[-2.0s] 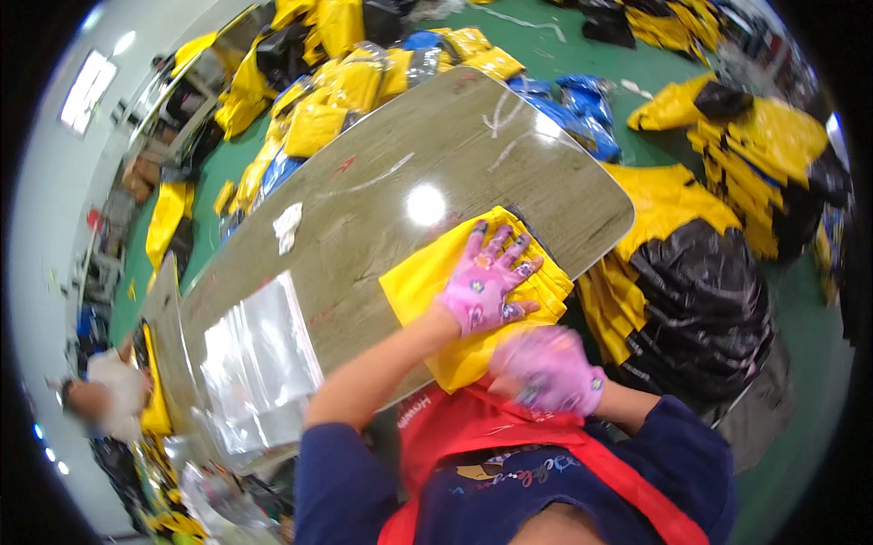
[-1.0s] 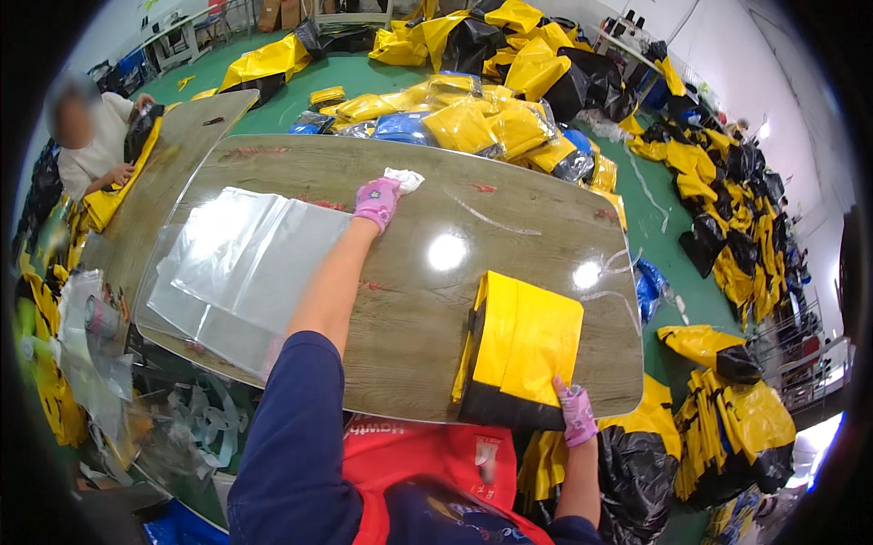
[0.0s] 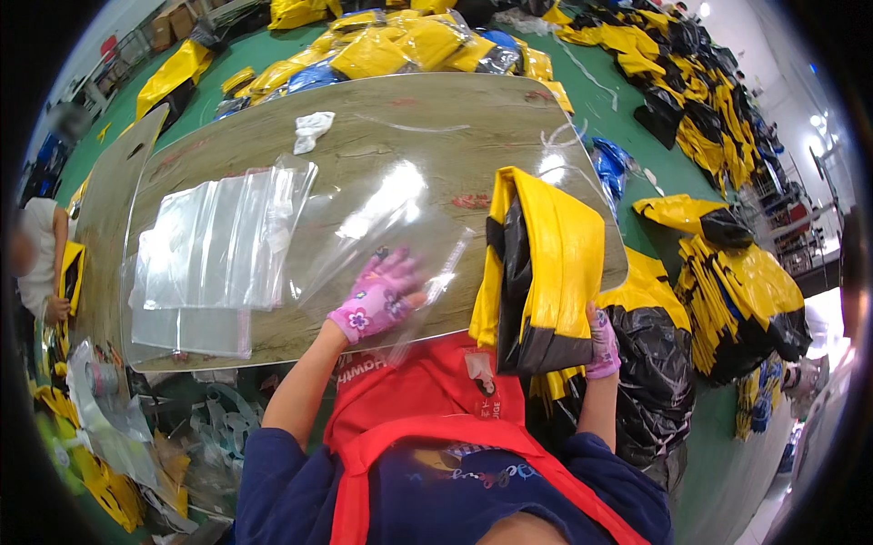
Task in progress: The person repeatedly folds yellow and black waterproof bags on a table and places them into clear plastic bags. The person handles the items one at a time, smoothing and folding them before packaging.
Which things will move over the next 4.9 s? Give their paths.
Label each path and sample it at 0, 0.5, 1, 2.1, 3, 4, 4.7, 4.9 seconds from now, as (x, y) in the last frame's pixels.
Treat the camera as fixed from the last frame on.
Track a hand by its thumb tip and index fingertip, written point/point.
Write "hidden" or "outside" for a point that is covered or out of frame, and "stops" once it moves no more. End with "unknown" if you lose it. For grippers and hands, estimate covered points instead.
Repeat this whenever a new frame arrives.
yellow and black waterproof bag: (542, 272) (486, 320) (412, 358) (412, 355) (424, 367) (434, 367) (414, 353) (425, 369)
clear plastic bag: (382, 252) (366, 257) (375, 244) (407, 237) (430, 272) (450, 307) (432, 301) (447, 327)
clear plastic bag: (368, 245) (355, 244) (410, 278) stops
left hand: (421, 303)/(425, 272) (383, 251)/(391, 239) (397, 348)/(410, 303) (384, 359)/(380, 318) (372, 369)/(379, 360) (398, 367)/(395, 342) (394, 410)/(383, 371) (392, 435)/(393, 392)
right hand: (590, 303)/(571, 296) (536, 331)/(529, 330) (431, 258)/(437, 254) (493, 296)/(496, 291) (476, 333)/(463, 328) (500, 336)/(485, 330) (476, 386)/(490, 354) (484, 436)/(471, 408)

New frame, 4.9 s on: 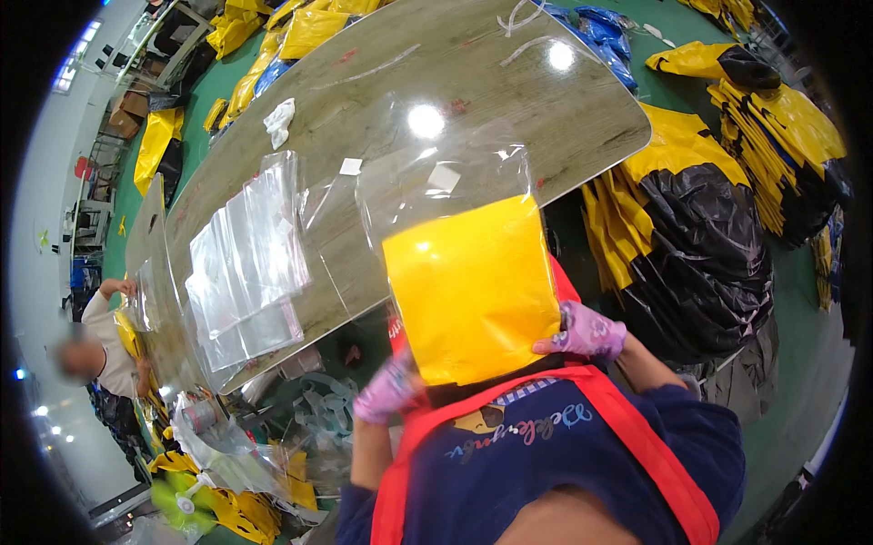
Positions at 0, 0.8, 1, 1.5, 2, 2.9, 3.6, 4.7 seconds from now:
yellow and black waterproof bag: (472, 293) (409, 190) (431, 145) (445, 18) (483, 69) (484, 251) (443, 256) (475, 275)
clear plastic bag: (457, 245) (369, 172) (376, 135) outside (496, 71) (499, 216) (420, 223) (470, 258)
left hand: (441, 371)/(436, 327) (438, 282)/(425, 263) (441, 286)/(377, 229) (475, 170)/(478, 147) (426, 119)/(356, 37) (226, 185)/(203, 143) (339, 168)/(361, 162) (412, 247)/(405, 204)
right hand: (535, 350)/(519, 322) (524, 215)/(509, 175) (542, 192)/(557, 124) (615, 84)/(639, 64) (574, 96)/outside (741, 99)/(741, 53) (425, 54)/(425, 52) (490, 258)/(466, 216)

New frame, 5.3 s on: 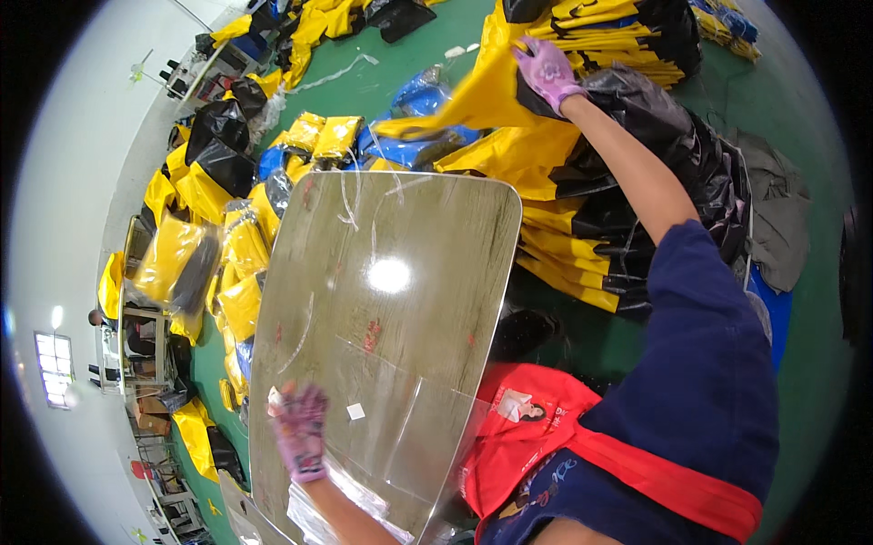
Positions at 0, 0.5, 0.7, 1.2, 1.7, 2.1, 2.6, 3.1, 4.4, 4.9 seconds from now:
yellow and black waterproof bag: (525, 98) (332, 461) (378, 467) (362, 497) (339, 432) (304, 442) (366, 441) (416, 419) (369, 434) (370, 451)
left hand: (266, 409)/(291, 384) (231, 499)/(246, 473) outside/(308, 544) (331, 536)/(327, 533) (418, 463)/(385, 437) (419, 474)/(395, 448) (381, 419)/(353, 401) (291, 503)/(268, 492) (432, 440)/(420, 403) (408, 533)/(396, 530)
right hand: (511, 50)/(518, 43) (552, 417)/(521, 426) (410, 336)/(394, 322) (391, 216)/(406, 204) (390, 309)/(375, 282) (304, 287)/(266, 247) (491, 404)/(472, 425) (524, 398)/(504, 402) (412, 315)/(423, 297) (419, 308)/(430, 284)

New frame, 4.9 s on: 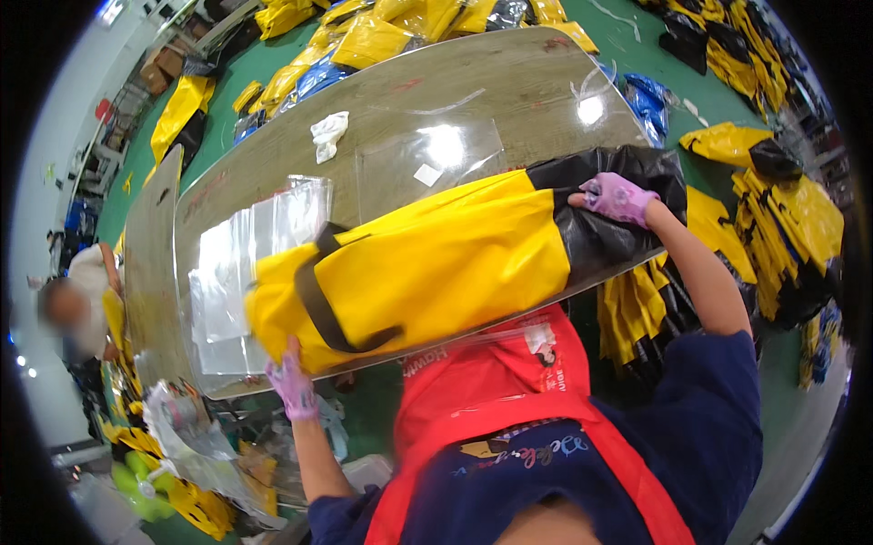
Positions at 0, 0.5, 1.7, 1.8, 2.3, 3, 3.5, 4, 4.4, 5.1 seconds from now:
yellow and black waterproof bag: (457, 259) (479, 252) (419, 261) (414, 262) (403, 266) (484, 238) (486, 244) (594, 167) (605, 296) (501, 352)
clear plastic bag: (430, 166) (430, 166) (430, 166) (430, 166) (430, 166) (430, 166) (430, 166) (430, 166) (461, 203) (434, 224)
left hand: (305, 357)/(295, 343) (292, 322)/(292, 320) (496, 262)/(499, 235) (425, 276)/(431, 257) (276, 285)/(279, 279) (524, 226)/(536, 189) (452, 206)/(437, 175) (503, 301)/(526, 267) (510, 274)/(521, 245) (484, 325)/(486, 271)
right hand: (576, 206)/(589, 202) (632, 208)/(636, 199) (497, 267)/(458, 228) (494, 269)/(461, 222) (405, 258)/(400, 220) (428, 310)/(425, 282) (499, 269)/(518, 210) (608, 250)/(622, 224) (653, 339)/(647, 317) (544, 270)/(542, 255)

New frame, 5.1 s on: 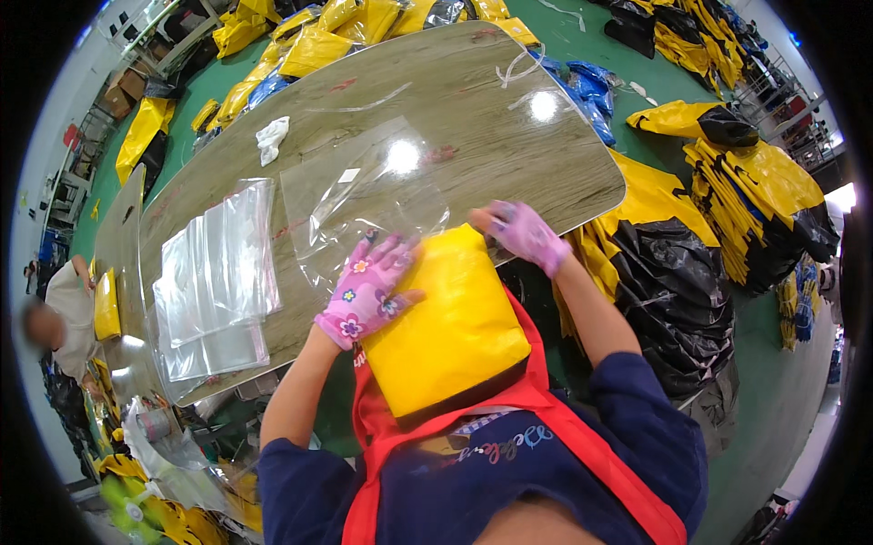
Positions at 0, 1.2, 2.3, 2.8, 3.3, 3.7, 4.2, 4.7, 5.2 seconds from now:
yellow and black waterproof bag: (439, 324) (439, 334) (426, 324) (456, 219) (488, 159) (477, 86) (502, 158) (530, 125) (514, 197)
clear plastic bag: (368, 211) (420, 217) (415, 262) (417, 195) (441, 132) (405, 72) (436, 161) (465, 141) (443, 166)
left hand: (419, 298)/(416, 246) (376, 324)/(375, 317) (404, 407)/(400, 371) (431, 336)/(405, 300) (463, 234)/(432, 199) (480, 279)/(467, 246) (485, 202)/(500, 112) (356, 190)/(328, 100) (248, 240)/(219, 191)
right hand: (477, 242)/(476, 229) (503, 308)/(494, 301) (494, 361)/(491, 324) (514, 262)/(540, 211) (587, 229)/(577, 173) (552, 126)/(582, 88) (491, 195)/(551, 119) (604, 122)/(606, 110) (580, 200)/(597, 207)

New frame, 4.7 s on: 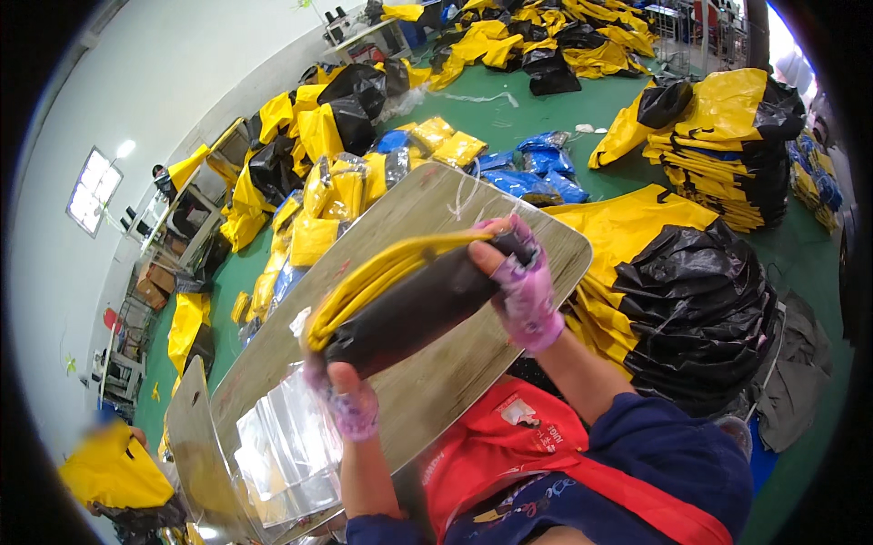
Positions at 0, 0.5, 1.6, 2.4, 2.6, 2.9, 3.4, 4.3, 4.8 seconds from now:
yellow and black waterproof bag: (409, 300) (404, 350) (440, 406) (443, 411) (443, 411) (443, 411) (443, 411) (361, 155) hidden
yellow and black waterproof bag: (675, 266) (675, 266) (675, 266) (675, 266) (675, 266) (675, 266) (675, 266) (625, 172) (391, 354)
clear plastic bag: (409, 307) (402, 334) (432, 388) (436, 398) (434, 397) (435, 395) (450, 414) (357, 156) hidden
thin adhesive backing strip: hidden hidden hidden (363, 353) (410, 257) (439, 241) (439, 241) (439, 241) hidden
left hand: (346, 367)/(317, 315) (298, 405)/(274, 381) (386, 393)/(386, 383) (352, 354)/(366, 350) (347, 362)/(364, 358) (338, 375)/(357, 377) (374, 450)/(377, 428) (374, 316)/(398, 315) (250, 371)/(278, 353)
right hand: (479, 249)/(482, 234) (446, 332)/(453, 332) (426, 320)/(432, 328) (361, 348)/(361, 343) (397, 218)/(403, 218) (423, 289)/(420, 292) (529, 372)/(513, 373) (628, 156)/(628, 159) (542, 444)/(528, 440)

